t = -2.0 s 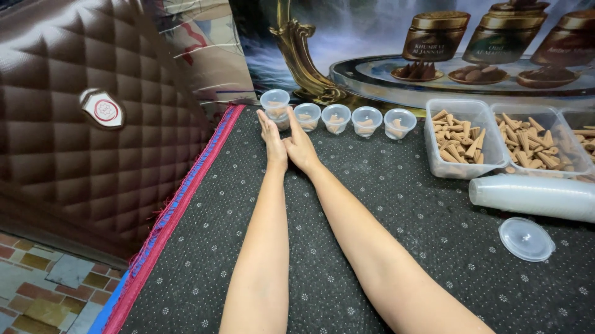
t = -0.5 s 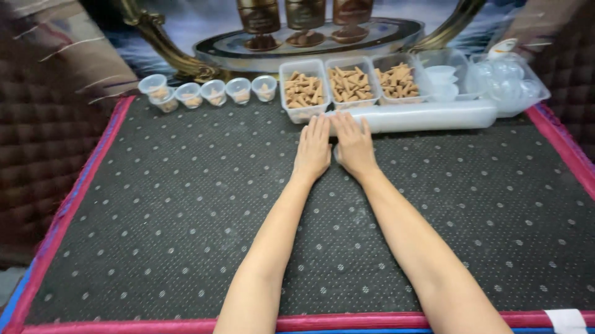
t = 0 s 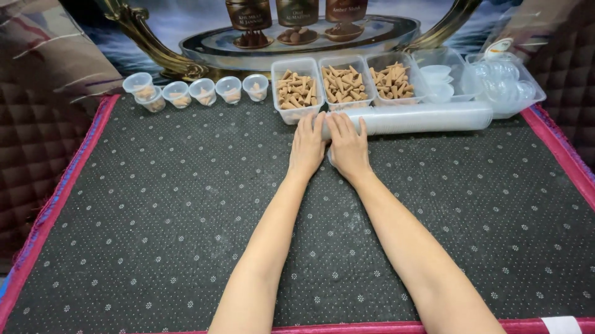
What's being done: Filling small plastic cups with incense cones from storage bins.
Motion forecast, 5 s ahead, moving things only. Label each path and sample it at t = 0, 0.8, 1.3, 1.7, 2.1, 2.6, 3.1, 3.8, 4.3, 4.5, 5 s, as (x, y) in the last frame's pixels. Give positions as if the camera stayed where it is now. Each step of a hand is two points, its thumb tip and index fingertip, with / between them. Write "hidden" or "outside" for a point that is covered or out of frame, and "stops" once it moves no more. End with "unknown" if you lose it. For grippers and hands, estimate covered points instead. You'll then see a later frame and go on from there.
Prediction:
small clear plastic cup: (324, 128) (287, 134) (291, 133) (292, 134) (293, 133) (298, 139) (293, 133) (295, 134) (296, 136) (297, 137) (300, 139)
brown incense cone: hidden hidden hidden hidden (294, 94) (293, 115) (292, 136) (294, 137) hidden hidden hidden
brown incense cone: hidden hidden hidden hidden hidden hidden hidden (297, 88) (298, 131) (301, 133) (305, 137)
left hand: (326, 140)/(322, 112) (301, 139)/(272, 124) (304, 141)/(278, 121) (305, 142)/(280, 121) (306, 140)/(280, 120) (318, 146)/(295, 124) (308, 142)/(280, 123) (309, 142)/(281, 124) (314, 144)/(291, 122) (315, 144)/(291, 124) (317, 147)/(297, 126)
right hand: (338, 139)/(326, 117) (333, 141)/(326, 119) (300, 106)/(303, 104) (287, 101)/(294, 106) (294, 95)/(292, 100) (305, 143)/(301, 146) (314, 96)/(308, 94) (297, 91)/(298, 85) (299, 133)/(302, 129) (303, 138)/(304, 134) (310, 146)/(309, 143)

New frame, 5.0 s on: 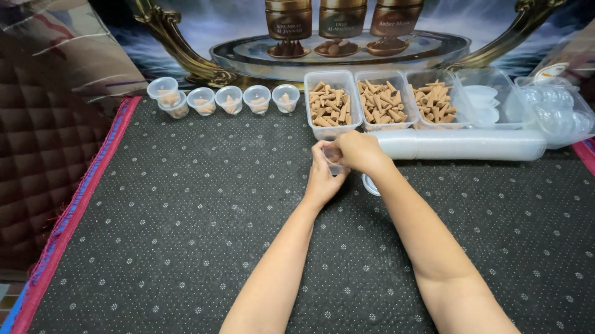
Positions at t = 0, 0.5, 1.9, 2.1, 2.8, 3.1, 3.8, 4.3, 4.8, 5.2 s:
small clear plastic cup: (333, 159) (328, 152) (325, 152) (327, 153) (328, 149) (328, 148) (325, 151) (332, 157) (341, 195) (344, 194)
round clear plastic lid: (371, 183) (371, 183) (371, 183) (371, 183) (371, 183) (371, 183) (371, 183) (371, 183) (384, 197) (393, 199)
left hand: (351, 169)/(331, 144) (341, 162)/(315, 141) (343, 163)/(317, 140) (343, 164)/(319, 140) (341, 160)/(315, 139) (340, 160)/(313, 137) (347, 162)/(315, 137) (345, 170)/(316, 144) (350, 211)/(325, 179) (354, 212)/(329, 179)
right hand: (340, 163)/(339, 160) (341, 113)/(342, 121) (334, 155)/(337, 152) (332, 159)/(335, 156) (355, 107)/(351, 104) (349, 103)/(347, 102) (325, 145)/(324, 142) (367, 172)/(366, 160) (372, 188)/(371, 174) (379, 178)/(378, 164)

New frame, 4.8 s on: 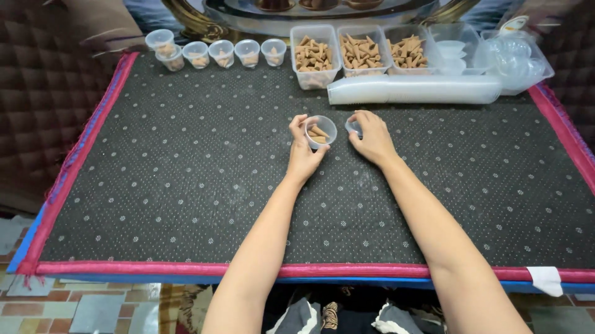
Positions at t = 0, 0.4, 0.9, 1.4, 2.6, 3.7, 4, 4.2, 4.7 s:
small clear plastic cup: (320, 132) (322, 130) (322, 130) (332, 136) (317, 129) (322, 131) (316, 139) stops
round clear plastic lid: (354, 127) (359, 124) (363, 106) (336, 133) (319, 125) (324, 127) (318, 138) stops
left hand: (328, 147)/(305, 116) (331, 147)/(308, 114) (330, 147)/(309, 115) (344, 152)/(328, 120) (319, 129)/(306, 116) (312, 122)/(306, 115) (311, 126)/(313, 127) (314, 123)/(314, 121) (313, 125)/(316, 127)
right hand: (350, 133)/(349, 121) (354, 120)/(355, 109) (368, 102)/(362, 100) (341, 122)/(339, 108) (330, 123)/(325, 115) (334, 121)/(329, 116) (325, 129)/(321, 125) (328, 126)/(324, 120) (328, 131)/(322, 124)

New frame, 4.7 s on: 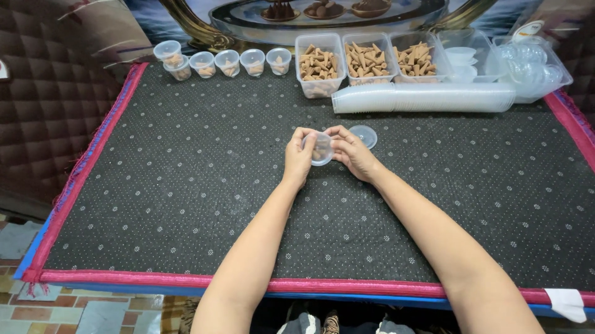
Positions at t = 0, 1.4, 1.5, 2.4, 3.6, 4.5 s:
small clear plastic cup: (319, 148) (325, 137) (323, 140) (320, 141) (327, 135) (323, 147)
round clear plastic lid: (318, 148) (325, 135) (323, 138) (320, 141) (327, 132) (322, 148)
right hand: (329, 140)/(323, 133) (336, 134)/(332, 124) (333, 136)/(329, 125) (332, 138)/(327, 127) (339, 131)/(335, 120) (332, 137)/(328, 131)

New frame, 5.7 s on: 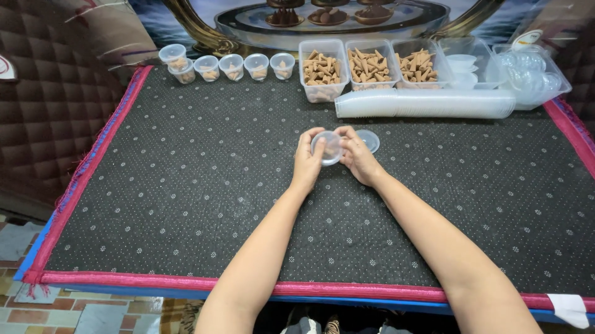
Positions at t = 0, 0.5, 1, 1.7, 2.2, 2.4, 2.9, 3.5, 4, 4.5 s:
small clear plastic cup: (326, 148) (327, 150) (328, 149) (332, 142) (333, 142) (331, 142) (328, 142) (316, 137) (244, 103) (201, 63)
round clear plastic lid: (326, 148) (327, 150) (328, 148) (332, 140) (333, 140) (331, 140) (328, 141) (316, 134) (244, 100) (201, 58)
left hand: (322, 139)/(324, 132) (324, 140)/(326, 132) (322, 138)/(326, 132) (332, 146)/(312, 135) (335, 148)/(315, 132) (322, 143)/(317, 133) (321, 143)/(317, 132) (319, 141)/(299, 138) (250, 110)/(232, 107) (196, 77)/(191, 66)
right hand: (337, 138)/(331, 132) (336, 139)/(331, 134) (338, 138)/(332, 133) (344, 136)/(341, 129) (346, 135)/(342, 127) (345, 137)/(341, 129) (342, 138)/(338, 129) (329, 133)/(329, 125) (262, 105)/(262, 102) (211, 80)/(216, 63)

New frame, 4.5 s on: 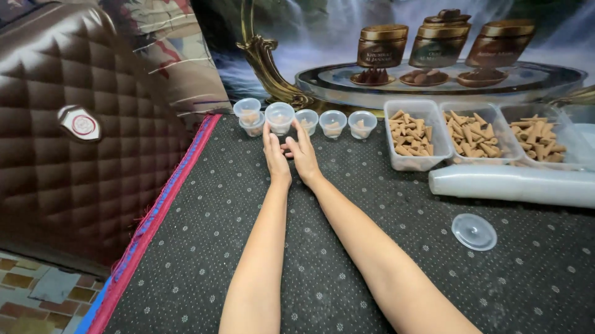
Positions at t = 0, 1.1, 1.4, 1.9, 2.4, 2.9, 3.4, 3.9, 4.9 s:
small clear plastic cup: hidden hidden hidden hidden hidden hidden hidden (430, 184) (393, 187)
left hand: (271, 133)/(266, 120) (269, 130)/(267, 117) (270, 130)/(265, 119) (297, 151)/(290, 144) (338, 213)/(328, 191) (400, 242)/(397, 212) (438, 203)/(444, 169) (423, 199)/(430, 167) (407, 199)/(382, 173)
right hand: (287, 137)/(293, 118) (283, 142)/(283, 115) (284, 143)/(281, 116) (298, 153)/(289, 150) (345, 224)/(334, 207) (434, 222)/(420, 206) (468, 201)/(458, 177) (472, 202)/(460, 177) (392, 149)/(394, 159)

